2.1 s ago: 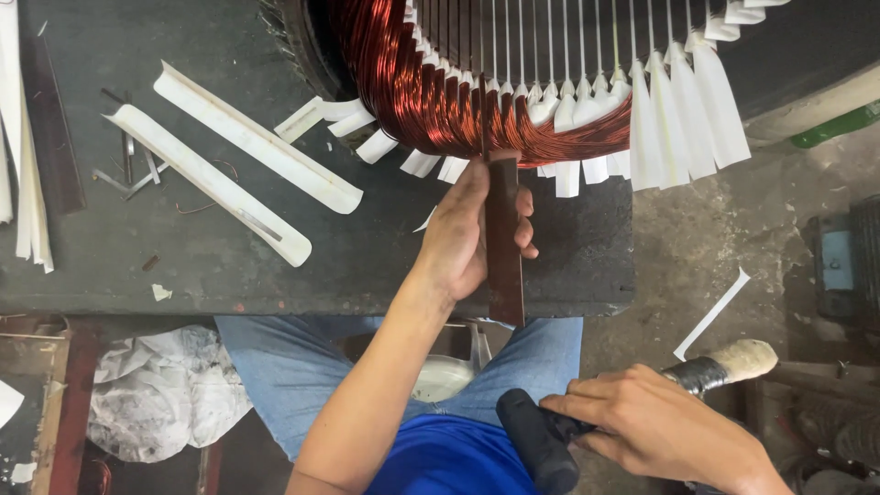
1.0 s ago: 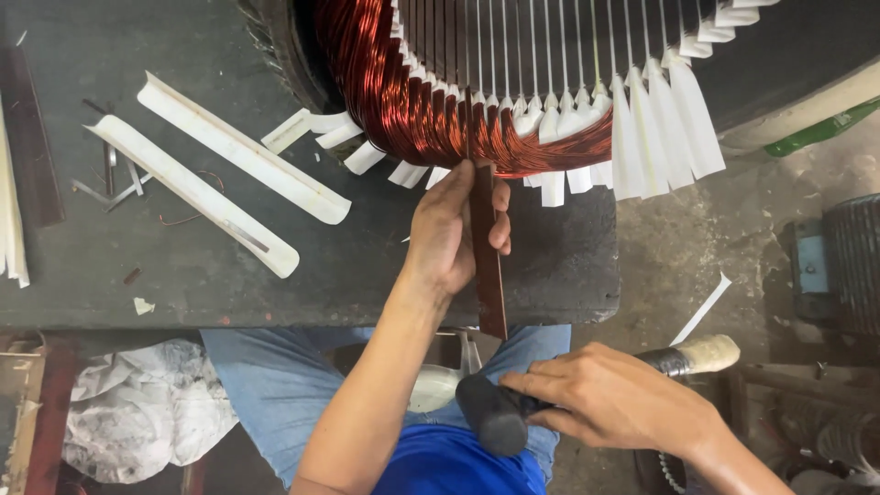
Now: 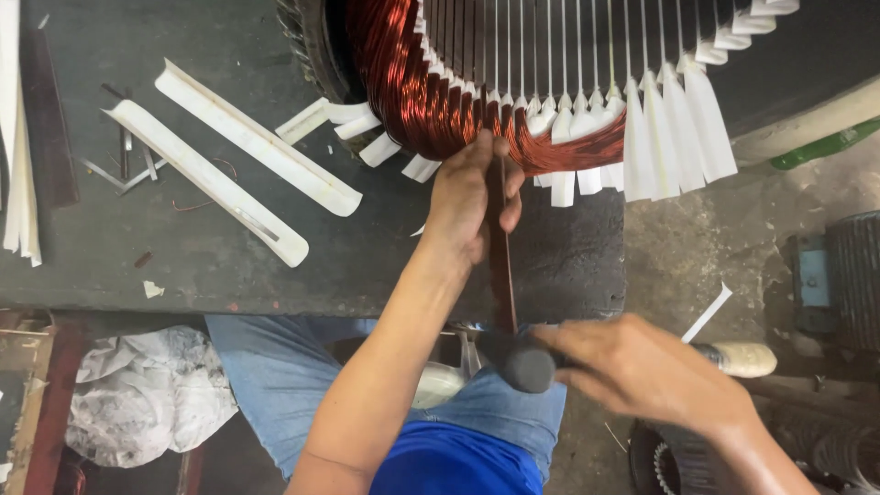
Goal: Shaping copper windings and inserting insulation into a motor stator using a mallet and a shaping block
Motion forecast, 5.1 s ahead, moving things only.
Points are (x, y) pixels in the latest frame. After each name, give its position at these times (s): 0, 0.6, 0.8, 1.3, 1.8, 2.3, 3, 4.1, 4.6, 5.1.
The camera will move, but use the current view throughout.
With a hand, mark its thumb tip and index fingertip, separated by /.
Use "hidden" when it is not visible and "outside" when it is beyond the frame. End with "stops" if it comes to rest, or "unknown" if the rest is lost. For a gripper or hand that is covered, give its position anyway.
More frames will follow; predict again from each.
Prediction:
black rubber mallet with taped handle: (605, 360) (608, 378) (608, 362) (589, 360) (602, 388) (603, 399) (604, 369) (613, 351) (635, 365) (607, 281)
flat brown shaping block: (502, 245) (495, 243) (495, 244) (497, 243) (508, 242) (508, 247) (492, 244) (502, 227) (459, 269) (393, 272)
left hand: (482, 132)/(508, 152) (484, 129)/(508, 150) (486, 127)/(509, 150) (479, 157)/(519, 146) (474, 154)/(514, 158) (494, 179)/(518, 159) (475, 151)/(502, 164) (482, 130)/(514, 152) (482, 190)/(505, 214) (408, 204)/(402, 210)
right hand: (554, 376)/(532, 333) (546, 407)/(521, 359) (544, 380)/(528, 329) (547, 372)/(527, 325) (548, 407)/(523, 363) (549, 422)/(527, 376) (545, 376)/(527, 341) (550, 360)/(538, 315) (579, 369)/(564, 326) (545, 285)/(550, 260)

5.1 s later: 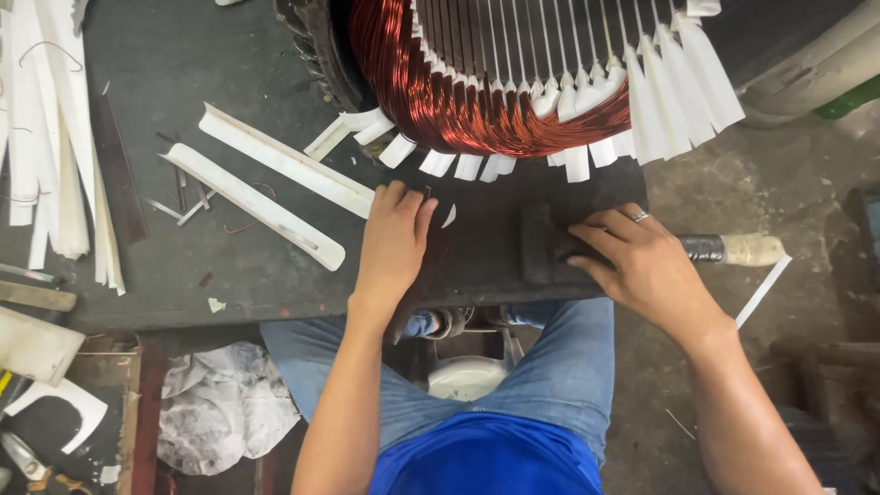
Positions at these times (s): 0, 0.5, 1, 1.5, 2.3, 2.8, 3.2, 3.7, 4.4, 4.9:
black rubber mallet with taped handle: (633, 247) (631, 247) (645, 345) (638, 388) (638, 334) (634, 306) (641, 307) (630, 331) (636, 298) (646, 309)
flat brown shaping block: (424, 264) (412, 283) (454, 272) (513, 199) (508, 199) (507, 198) (505, 197) (504, 190) (503, 188) (509, 183)
left hand: (431, 198)/(426, 206) (388, 244)/(357, 263) (454, 291)/(453, 249) (501, 160)/(519, 149) (499, 157)/(512, 155) (497, 157)/(511, 159) (498, 153)/(514, 153) (495, 148)/(510, 157) (494, 143)/(514, 152) (496, 137)/(522, 140)
right hand: (571, 259)/(573, 235) (612, 266)/(617, 228) (636, 366)/(635, 327) (613, 414)/(582, 374) (581, 360)/(555, 327) (574, 321)/(567, 276) (576, 315)/(567, 275) (568, 361)/(555, 320) (578, 310)/(566, 272) (587, 335)/(566, 297)

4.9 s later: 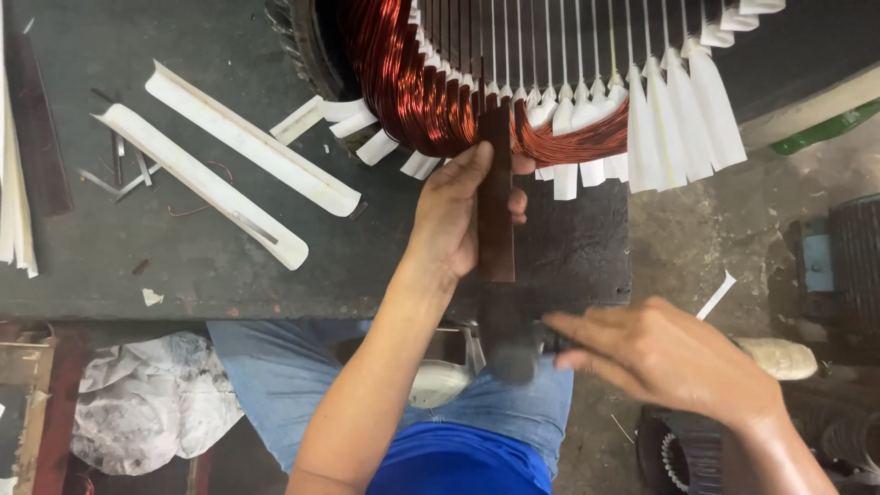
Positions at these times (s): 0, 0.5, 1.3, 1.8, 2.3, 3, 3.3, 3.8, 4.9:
black rubber mallet with taped handle: (626, 345) (620, 372) (617, 367) (617, 306) (637, 322) (622, 369) (620, 365) (621, 373) (616, 350)
flat brown shaping block: (495, 195) (498, 196) (495, 195) (495, 182) (498, 170) (507, 174) (501, 176) (495, 176) (494, 171)
left hand: (486, 145)/(513, 152) (489, 153)/(513, 159) (486, 150)/(511, 158) (483, 136)/(512, 149) (487, 120)/(514, 131) (497, 148)/(526, 155) (494, 149)/(521, 157) (490, 149)/(515, 159) (488, 146)/(515, 162)
right hand: (564, 368)/(544, 322) (551, 399)/(535, 350) (542, 399)/(522, 353) (562, 322)/(550, 274) (582, 340)/(570, 285) (566, 388)/(551, 332) (565, 382)/(553, 330) (558, 393)/(546, 346) (547, 373)/(536, 327)

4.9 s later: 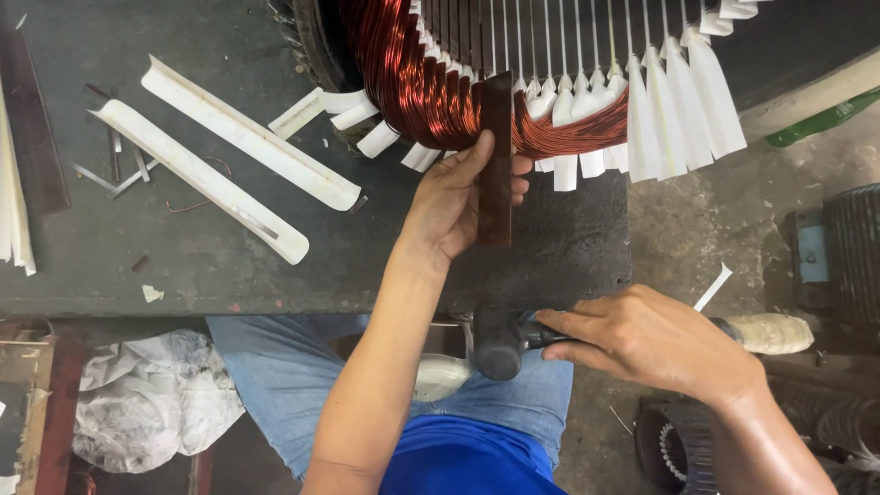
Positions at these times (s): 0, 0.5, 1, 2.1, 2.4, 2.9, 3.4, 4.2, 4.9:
black rubber mallet with taped handle: (619, 337) (633, 286) (651, 295) (685, 239) (674, 307) (610, 253) stops
flat brown shaping block: (495, 161) (497, 152) (507, 140) (512, 121) (513, 181) (335, 354) (310, 352) (326, 276) (329, 275)
small brown slot wedge piece: (359, 205) (359, 205) (359, 205) (359, 205) (359, 205) (359, 205) (362, 210) (498, 88) (481, 89)
left hand: (489, 135)/(516, 152) (489, 126)/(515, 135) (494, 113)/(525, 120) (492, 98)/(534, 95) (507, 151)/(534, 168) (325, 344)/(337, 334) (298, 341)/(312, 329) (313, 262)/(326, 256) (319, 263)/(334, 253)
right hand: (550, 360)/(539, 316) (570, 299)/(563, 251) (585, 307)/(573, 263) (614, 259)/(632, 247) (622, 335)/(600, 294) (532, 253)/(532, 228) (355, 216)/(365, 197) (508, 86)/(506, 82) (485, 97)/(484, 94)

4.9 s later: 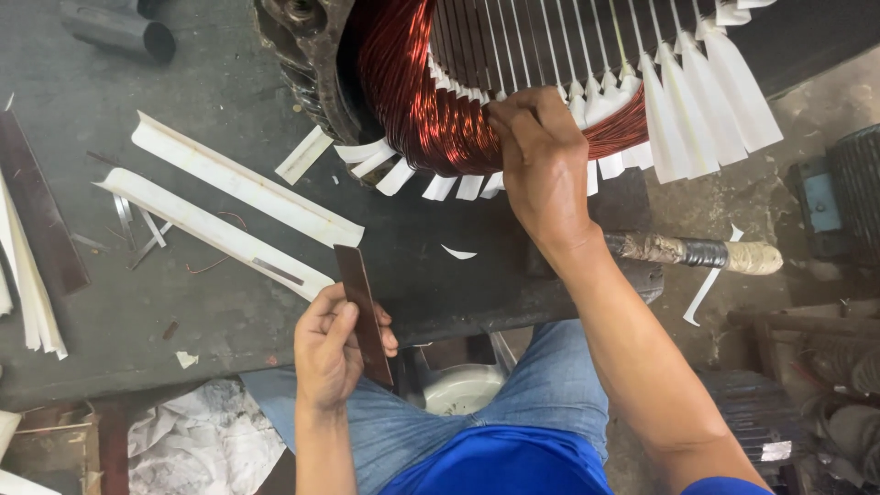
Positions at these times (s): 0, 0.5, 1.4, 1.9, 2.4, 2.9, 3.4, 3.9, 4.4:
black rubber mallet with taped handle: (639, 247) (639, 247) (639, 247) (654, 251) (669, 340) (642, 319) (644, 325) (644, 291) (655, 308)
flat brown shaping block: (363, 315) (363, 313) (439, 325) (510, 184) (509, 188) (505, 184) (503, 188) (506, 183) (513, 179)
left hand: (352, 305)/(364, 291) (354, 303)/(367, 289) (433, 301)/(441, 285) (499, 172)/(514, 150) (496, 177)/(510, 152) (495, 175)/(510, 151) (494, 176)/(509, 151) (495, 173)/(508, 148) (500, 167)/(517, 151)
right hand: (498, 116)/(497, 114) (489, 110)/(489, 97) (501, 114)/(496, 92) (578, 277)/(582, 217) (615, 374)/(609, 346) (579, 360)/(583, 342) (578, 377)/(588, 364) (567, 324)/(600, 319) (600, 358)/(585, 328)

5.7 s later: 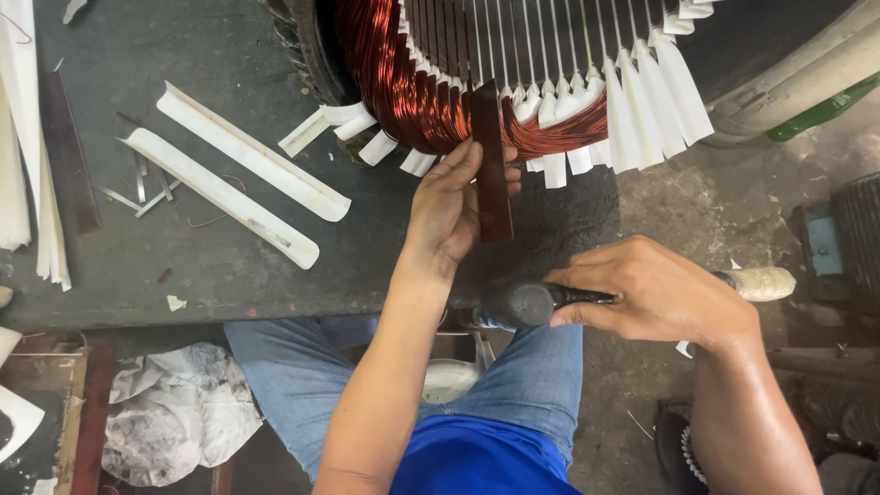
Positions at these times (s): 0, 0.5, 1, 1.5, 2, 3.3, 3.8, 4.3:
black rubber mallet with taped handle: (619, 294) (609, 295) (624, 265) (624, 294) (627, 294) (639, 280) (626, 257) (643, 284)
flat brown shaping block: (491, 162) (491, 162) (493, 157) (491, 155) (492, 155) (493, 145) (495, 144) (438, 285)
left hand: (478, 148)/(497, 141) (478, 144)/(496, 141) (480, 141)/(501, 138) (479, 139)/(498, 138) (478, 139)/(498, 133) (479, 127)/(500, 123) (480, 125)/(500, 121) (435, 259)/(455, 259)
right hand: (554, 328)/(543, 280) (544, 336)/(533, 289) (557, 284)/(551, 260) (556, 332)/(543, 284) (559, 332)/(547, 283) (569, 315)/(559, 273) (561, 277)/(586, 270) (563, 289)/(574, 252)

